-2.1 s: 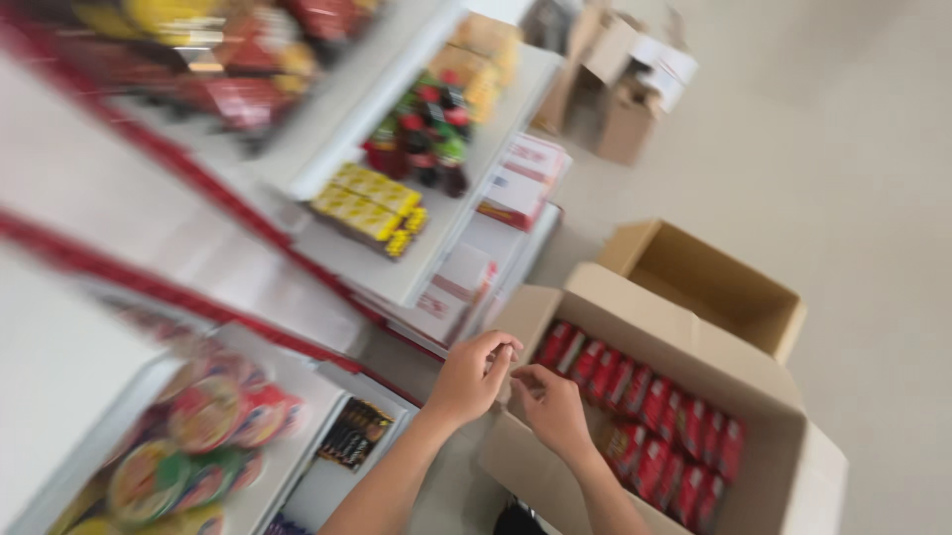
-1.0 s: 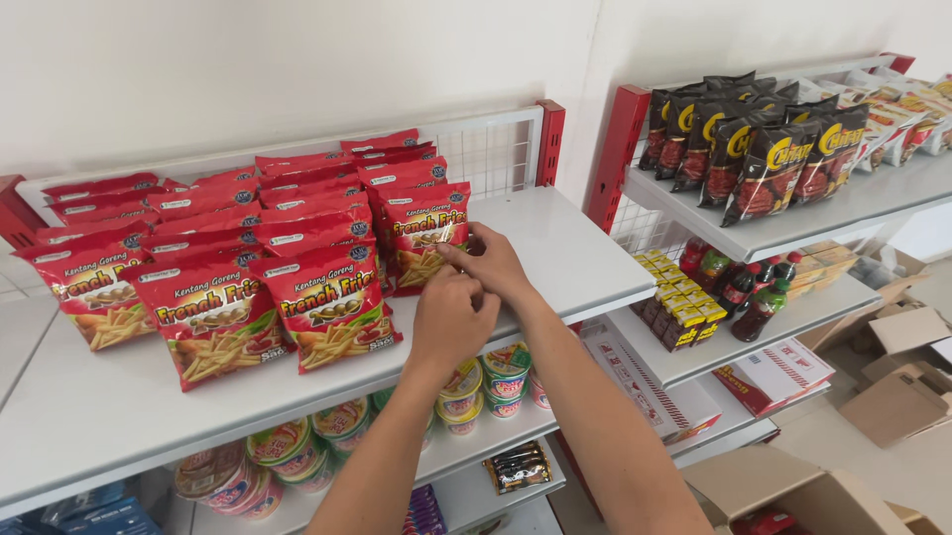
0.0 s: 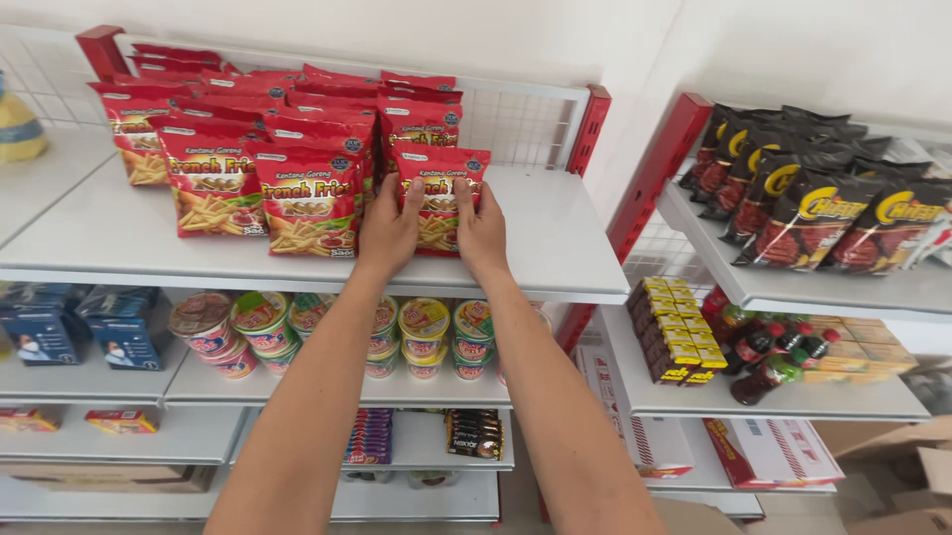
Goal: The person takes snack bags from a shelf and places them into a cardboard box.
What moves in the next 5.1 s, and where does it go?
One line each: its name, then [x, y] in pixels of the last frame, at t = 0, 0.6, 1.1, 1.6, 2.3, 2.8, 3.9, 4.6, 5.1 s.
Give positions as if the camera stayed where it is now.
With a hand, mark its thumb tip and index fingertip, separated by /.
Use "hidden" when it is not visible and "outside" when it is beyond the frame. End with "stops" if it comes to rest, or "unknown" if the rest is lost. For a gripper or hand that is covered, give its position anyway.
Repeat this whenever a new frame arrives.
red French Fries snack bag: [439, 198] [438, 195] [439, 200] [448, 206] [444, 207] [432, 166] [443, 196] stops
left hand: [420, 177]/[418, 188] [419, 175]/[429, 196] [419, 174]/[428, 197] [465, 235]/[443, 201] [466, 238]/[442, 202] [461, 194]/[430, 169] [426, 177]/[433, 192] [417, 181]/[429, 199] [417, 180]/[427, 200]
right hand: [447, 172]/[451, 184] [456, 170]/[448, 187] [455, 173]/[450, 190] [483, 146]/[485, 147] [430, 156]/[433, 154] [467, 212]/[492, 173] [448, 186]/[446, 196] [469, 183]/[460, 208] [467, 182]/[458, 208]

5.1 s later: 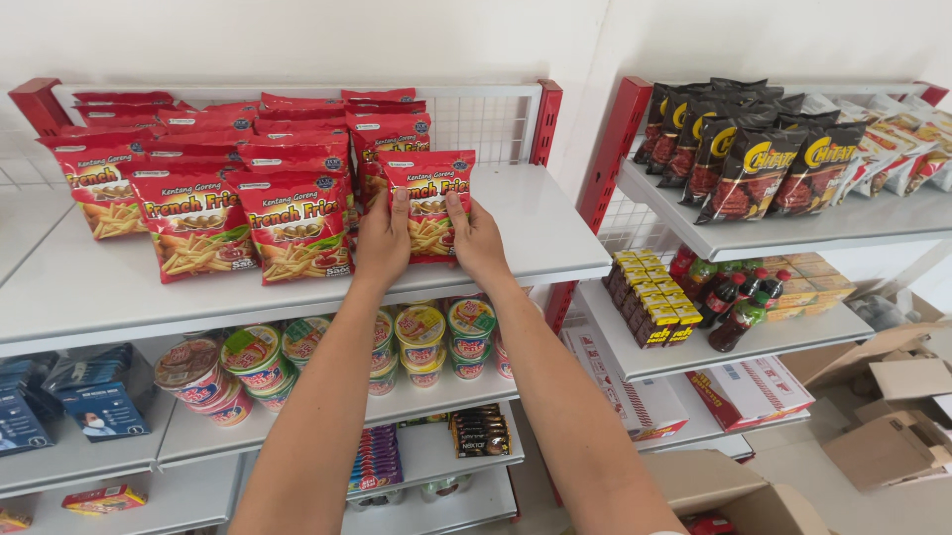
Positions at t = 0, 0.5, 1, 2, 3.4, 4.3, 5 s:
red French Fries snack bag: [428, 204] [519, 225] [722, 424] outside outside outside outside
left hand: [402, 187]/[412, 206] [492, 234]/[485, 214] [691, 429]/[676, 397] outside outside outside outside
right hand: [447, 183]/[440, 209] [521, 229]/[513, 232] [697, 450]/[703, 443] outside outside outside outside

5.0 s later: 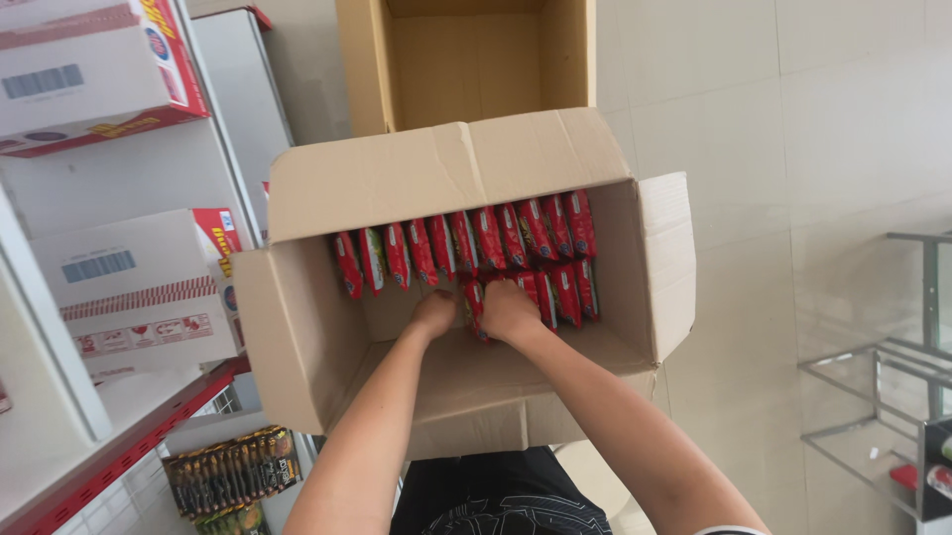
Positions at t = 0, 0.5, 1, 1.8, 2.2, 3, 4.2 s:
red French Fries snack bag: [474, 305] [461, 338] hidden hidden hidden hidden hidden
left hand: [457, 296]/[457, 303] [369, 308]/[391, 298] outside unknown
right hand: [490, 315]/[496, 316] [379, 362]/[371, 336] outside outside outside unknown

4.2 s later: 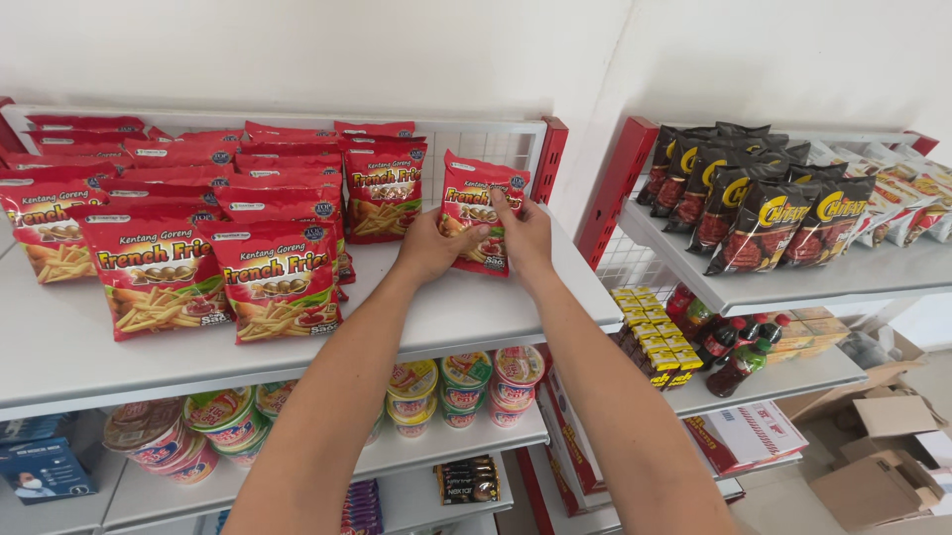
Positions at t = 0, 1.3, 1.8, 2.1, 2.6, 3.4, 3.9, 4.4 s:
red French Fries snack bag: [480, 213] [475, 200] [491, 198] [490, 196] [470, 207] [480, 222] [491, 215] [669, 290]
left hand: [495, 235]/[477, 227] [490, 217]/[470, 216] [483, 241]/[472, 225] [478, 240]/[469, 224] [485, 214]/[472, 210] [459, 196]/[466, 241] [480, 197]/[483, 218] [659, 314]/[646, 272]
right hand: [486, 187]/[490, 195] [466, 242]/[484, 228] [483, 240]/[494, 236] [486, 226]/[493, 235] [471, 237]/[480, 241] [489, 213]/[484, 228] [507, 208]/[495, 219] [677, 316]/[681, 299]

